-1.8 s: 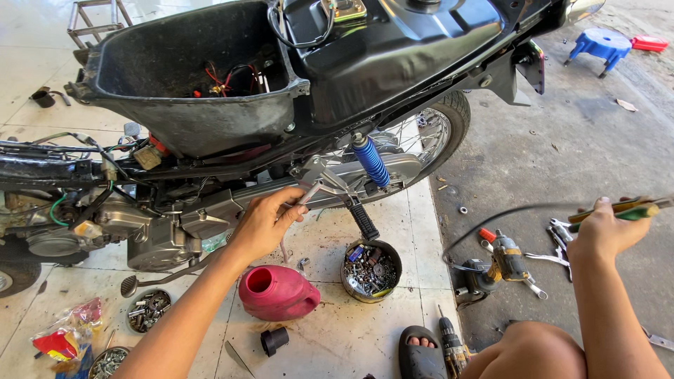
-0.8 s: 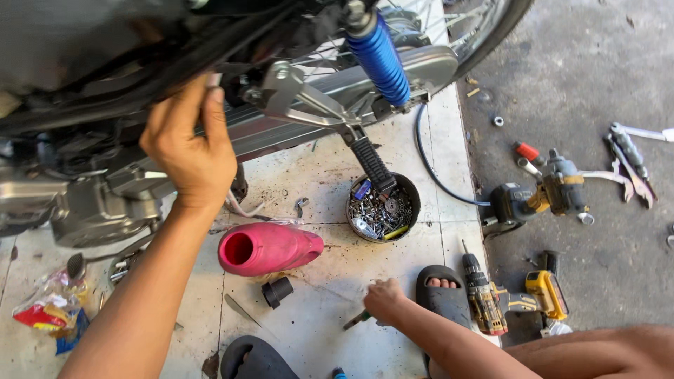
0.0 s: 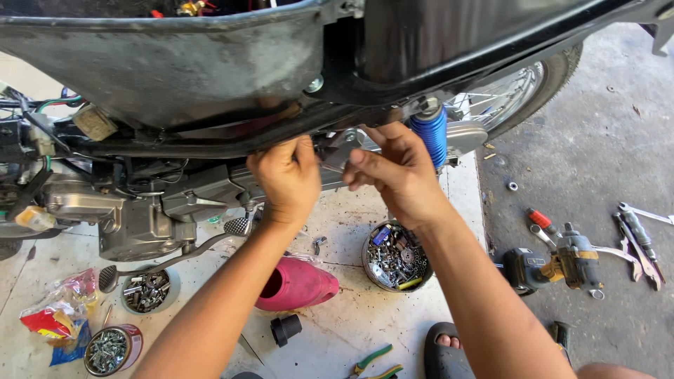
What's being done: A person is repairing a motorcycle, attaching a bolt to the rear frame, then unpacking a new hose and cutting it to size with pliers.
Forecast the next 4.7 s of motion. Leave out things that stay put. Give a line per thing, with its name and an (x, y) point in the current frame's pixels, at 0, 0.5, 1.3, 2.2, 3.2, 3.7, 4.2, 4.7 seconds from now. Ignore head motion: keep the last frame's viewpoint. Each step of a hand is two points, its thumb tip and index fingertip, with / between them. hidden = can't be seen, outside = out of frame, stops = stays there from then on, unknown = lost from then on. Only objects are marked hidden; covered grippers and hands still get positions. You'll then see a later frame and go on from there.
translucent white hose: (302, 235) (293, 236) (280, 234) (261, 179) (282, 235) hidden hidden hidden
left hand: (301, 125)/(316, 135) (310, 126)/(325, 149) (334, 148)/(338, 179) (323, 149)/(339, 128) (282, 167)/(302, 147) (286, 150)/(307, 134) (296, 155)/(318, 134) (302, 156)/(315, 138)
right hand: (361, 163)/(361, 129) (349, 154)/(352, 118) (339, 154)/(360, 120) (361, 159)/(360, 140) (359, 151)/(353, 131) (348, 145)/(345, 131) (350, 143)/(350, 128) (345, 140)/(343, 131)

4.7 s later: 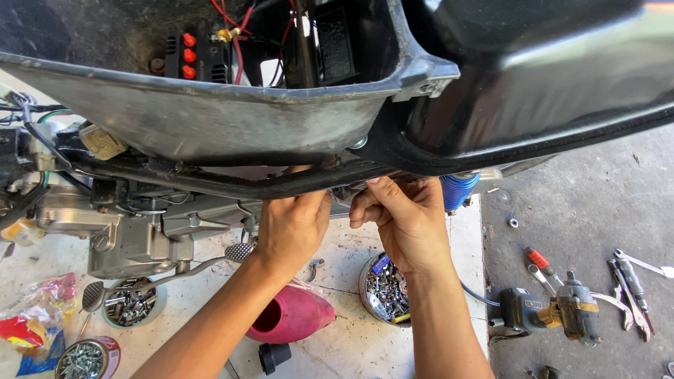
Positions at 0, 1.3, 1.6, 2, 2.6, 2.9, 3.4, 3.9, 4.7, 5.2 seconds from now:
translucent white hose: hidden (301, 276) (296, 274) (298, 280) (295, 278) (298, 275) (303, 269) (309, 264) (328, 264) (317, 244)
left hand: (321, 189)/(338, 172) (334, 176)/(343, 184) (333, 178)/(342, 190) (334, 179)/(346, 182) (337, 179)/(344, 179) (331, 183)/(346, 187) (335, 189)/(358, 178) (349, 188)/(356, 217) (353, 186)/(356, 220) (348, 185)/(334, 216)
right hand: (371, 179)/(369, 168) (372, 180)/(374, 169) (379, 186)/(377, 177) (375, 183)/(375, 170) (385, 189)/(381, 174) (403, 199)/(395, 181) (397, 201)/(395, 167) (393, 204)/(397, 177) (371, 198)/(380, 170) (385, 194)/(375, 174)

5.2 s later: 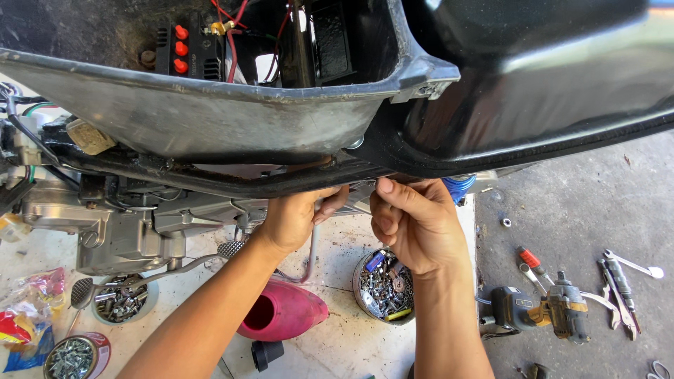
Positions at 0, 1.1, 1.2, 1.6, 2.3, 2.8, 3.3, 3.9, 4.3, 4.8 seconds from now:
translucent white hose: (314, 242) hidden hidden hidden hidden (315, 256) (312, 248) stops
left hand: (346, 184)/(331, 214) (331, 169)/(340, 199) (331, 168)/(339, 198) (332, 169)/(338, 202) (336, 164)/(347, 191) (338, 157)/(341, 195) (339, 165)/(332, 195) (340, 169)/(338, 195) (339, 171)/(333, 193) (343, 167)/(338, 196)
right hand: (383, 193)/(374, 172) (407, 187)/(386, 158) (404, 190)/(384, 161) (393, 194)/(383, 169) (391, 192)/(381, 163) (394, 191)/(384, 153) (404, 194)/(392, 150) (417, 198)/(404, 150) (421, 197)/(405, 150) (431, 189)/(408, 146)

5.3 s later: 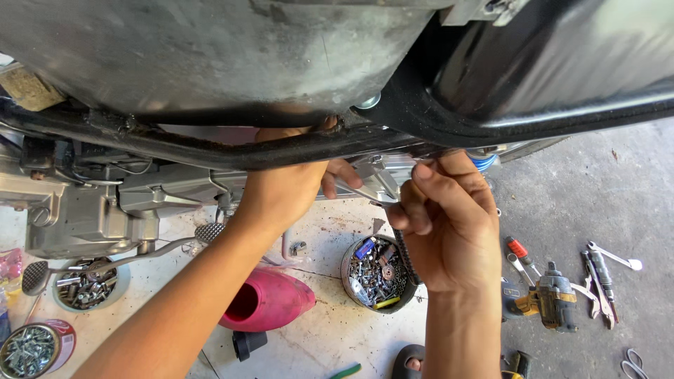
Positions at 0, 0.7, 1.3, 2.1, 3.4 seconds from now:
translucent white hose: (286, 242) (306, 225) (294, 244) (284, 236) hidden
left hand: (339, 127)/(349, 158) (346, 142)/(334, 166) (335, 135)/(341, 152) (322, 139)/(323, 167) (341, 201)/(333, 217)
right hand: (418, 176)/(439, 192) (426, 168)/(434, 188) (391, 170)/(361, 195) (385, 160)/(361, 186) (379, 175)/(347, 191)

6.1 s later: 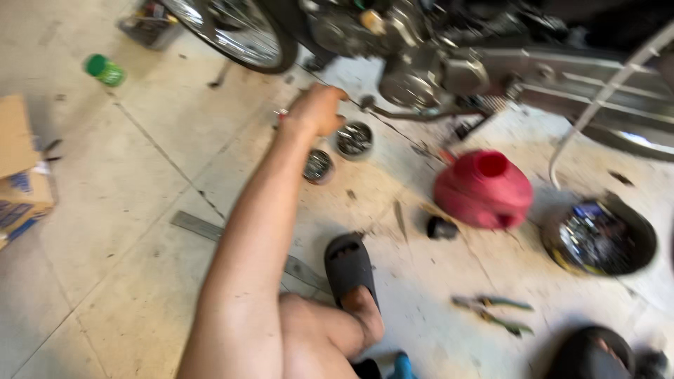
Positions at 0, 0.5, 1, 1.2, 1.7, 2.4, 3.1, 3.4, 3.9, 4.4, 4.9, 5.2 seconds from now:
long clear plastic sleeve: (216, 233) (216, 233) (216, 233) (216, 233) (226, 238) (247, 223) (322, 243) (327, 228) (362, 207) (437, 208) (394, 227) (357, 203)
left hand: (344, 124)/(348, 101) (315, 128)/(318, 113) (279, 265)/(278, 255) (289, 285)/(287, 302) (288, 260)/(289, 260) (342, 261)/(336, 255) (283, 234)/(286, 233) (259, 208)/(267, 205) (273, 147)/(279, 169) (344, 181)/(333, 226) (301, 231)/(291, 274) (270, 182)/(290, 205)

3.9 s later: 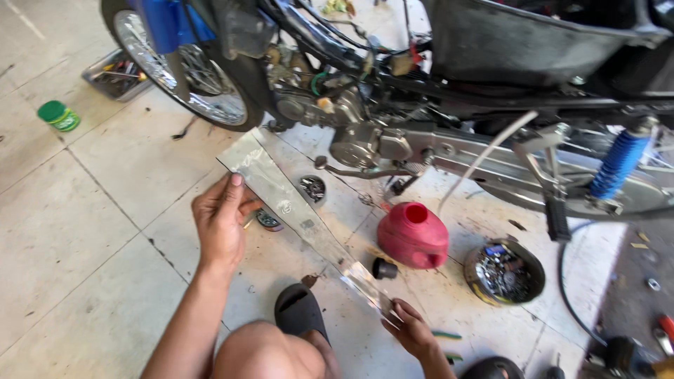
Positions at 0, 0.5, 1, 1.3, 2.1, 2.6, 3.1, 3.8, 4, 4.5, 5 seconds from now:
long clear plastic sleeve: (307, 225) (296, 202) (272, 223) (252, 217) (298, 202) (338, 214) (358, 209) (360, 219) (359, 220) (369, 222) (371, 226)
left hand: (239, 183)/(243, 201) (293, 199)/(286, 231) (264, 233)/(256, 268) (243, 202)/(255, 220) (331, 231)/(332, 231) (365, 226)/(362, 227) (383, 223)/(379, 220) (384, 231)/(381, 229) (384, 230)/(382, 228) (386, 230)/(381, 230) (392, 238)/(389, 237)
right hand: (396, 307)/(393, 300) (402, 309)/(393, 306) (379, 312)/(375, 310) (356, 303)/(367, 281) (336, 288)/(343, 254) (348, 276)/(347, 273) (367, 230)/(371, 227) (364, 228)/(364, 237) (366, 248)/(368, 255) (376, 251)/(378, 254) (374, 259)/(372, 257)

